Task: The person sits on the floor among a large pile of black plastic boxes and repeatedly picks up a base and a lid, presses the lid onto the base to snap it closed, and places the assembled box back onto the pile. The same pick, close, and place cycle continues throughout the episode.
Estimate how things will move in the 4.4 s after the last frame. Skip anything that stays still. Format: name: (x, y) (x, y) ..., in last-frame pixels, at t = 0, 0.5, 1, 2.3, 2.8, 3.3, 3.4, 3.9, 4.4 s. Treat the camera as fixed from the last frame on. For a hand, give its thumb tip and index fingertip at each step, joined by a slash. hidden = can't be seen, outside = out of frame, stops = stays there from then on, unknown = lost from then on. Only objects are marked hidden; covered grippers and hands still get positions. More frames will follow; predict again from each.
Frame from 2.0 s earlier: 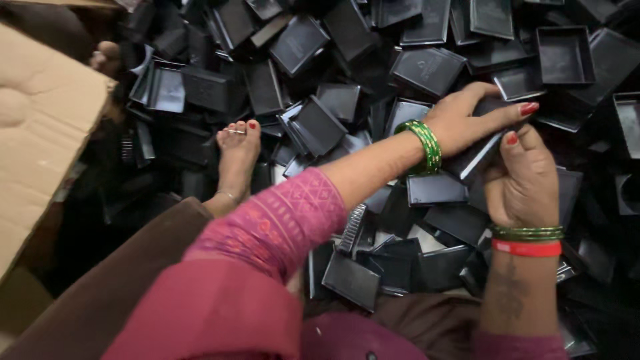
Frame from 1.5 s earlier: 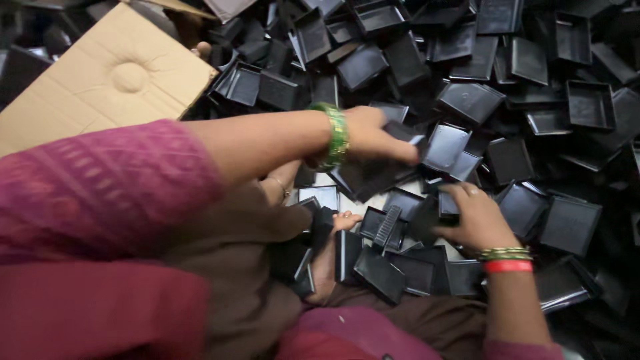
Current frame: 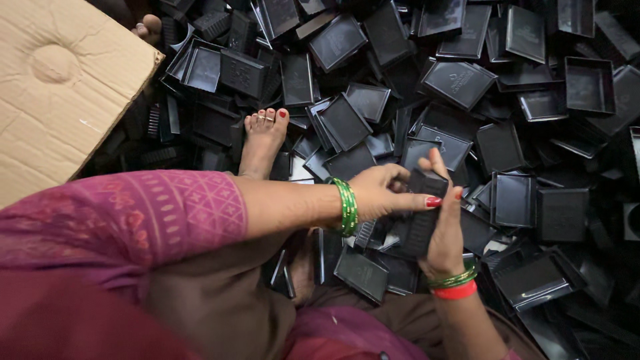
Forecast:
black ribbed plastic box: (420, 210) (411, 211) (308, 297) stops
black plastic box lid: (436, 205) (422, 204) hidden hidden hidden hidden hidden hidden hidden
black ribbed plastic box: hidden hidden hidden hidden hidden (507, 284) (508, 288) (429, 203) (403, 157)
left hand: (428, 202)/(416, 186) (414, 219)/(398, 194) (344, 215)/(324, 195) (353, 270)/(363, 230) (357, 255)/(360, 214) (353, 253)/(352, 219) (355, 254)/(355, 219) (413, 246)/(427, 174) (415, 144)/(399, 179)
right hand: (466, 188)/(435, 154) (446, 186)/(433, 185) (367, 210)/(385, 198) (513, 257)/(517, 235) (489, 250)/(489, 246) (510, 284)/(500, 266) (510, 272)/(502, 260) (459, 188)/(455, 181) (363, 209)/(365, 194)

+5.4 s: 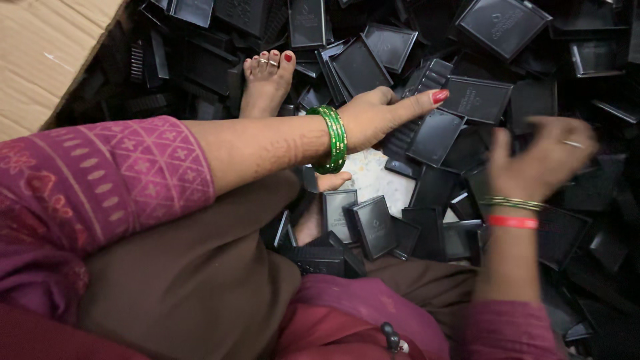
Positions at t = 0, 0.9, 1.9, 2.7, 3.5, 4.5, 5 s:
black ribbed plastic box: (417, 108) (426, 148) (455, 156) (317, 214) stops
black plastic box lid: (530, 105) (456, 139) (456, 158) hidden hidden hidden hidden
black ribbed plastic box: hidden hidden hidden (501, 187) (419, 179) (395, 118) (406, 138)
black plastic box lid: hidden hidden hidden hidden hidden (422, 143) (427, 178)
left hand: (433, 98)/(395, 114) (424, 185)/(417, 132) (430, 193)/(439, 123) (333, 188)/(317, 156) (423, 184)/(408, 180) (408, 109)/(399, 125) (418, 132)/(407, 128)
right hand: (503, 139)/(533, 129) (459, 151)/(463, 125) (484, 171)/(454, 113) (344, 204)/(345, 191) (441, 173)/(442, 160) (402, 171)/(428, 134) (435, 159)/(416, 128)

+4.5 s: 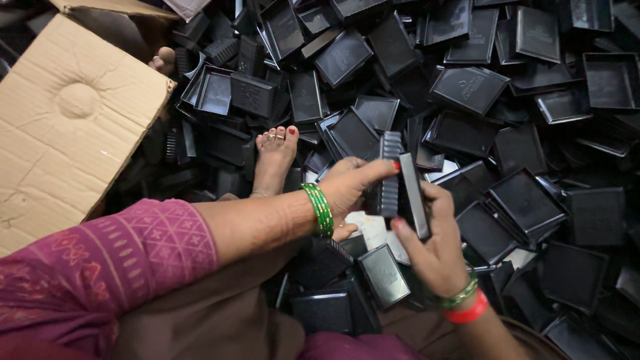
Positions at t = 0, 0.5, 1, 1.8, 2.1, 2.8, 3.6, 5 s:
black ribbed plastic box: (385, 175) (396, 192) (414, 216) (428, 220) (431, 218) (427, 216) (435, 208) (441, 208)
black plastic box lid: (413, 195) (423, 226) (439, 222) (446, 225) (454, 225) (454, 221) (463, 212) (450, 194)
left hand: (396, 166)/(393, 179) (406, 186)/(401, 181) (412, 223)/(413, 199) (425, 232)/(426, 202) (430, 232)/(427, 201) (431, 230)/(426, 209) (437, 234)/(428, 199) (427, 242)/(399, 219)
right hand: (399, 221)/(417, 186) (426, 209)/(408, 181) (438, 209)/(430, 169) (444, 214)/(442, 170) (450, 208)/(449, 166) (451, 207)/(440, 168) (455, 213)/(467, 164) (459, 189)/(444, 186)

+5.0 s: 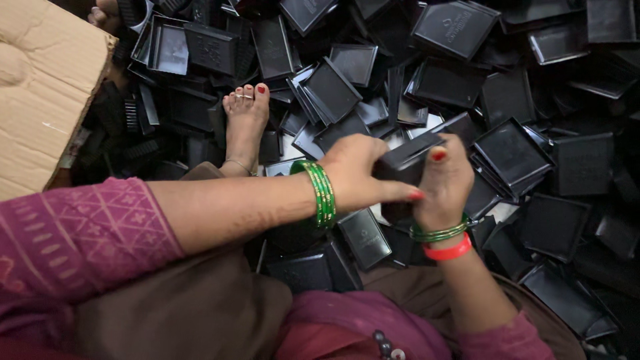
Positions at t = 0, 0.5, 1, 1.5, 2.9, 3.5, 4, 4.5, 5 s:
black ribbed plastic box: (420, 165) (341, 215) (296, 232) stops
black plastic box lid: hidden (467, 190) (464, 183) (385, 189) (386, 140) (398, 148) (401, 147) (429, 163) hidden
black ribbed plastic box: hidden hidden hidden hidden (442, 144) (420, 146) (409, 140) (437, 157) (356, 194)
left hand: (407, 202)/(380, 180) (365, 156)/(345, 114) (359, 205)/(349, 176) (382, 234)/(391, 161) (408, 185)/(403, 133) (415, 204)/(417, 133) (395, 162)/(376, 124) (416, 202)/(400, 170) (347, 180)/(332, 135)
right hand: (440, 144)/(427, 142) (338, 184)/(348, 177) (471, 179)/(476, 145) (409, 170)/(407, 154) (427, 178)/(450, 118) (430, 183)/(442, 124) (425, 161)/(415, 132) (484, 142)/(450, 164) (362, 179)/(370, 170)

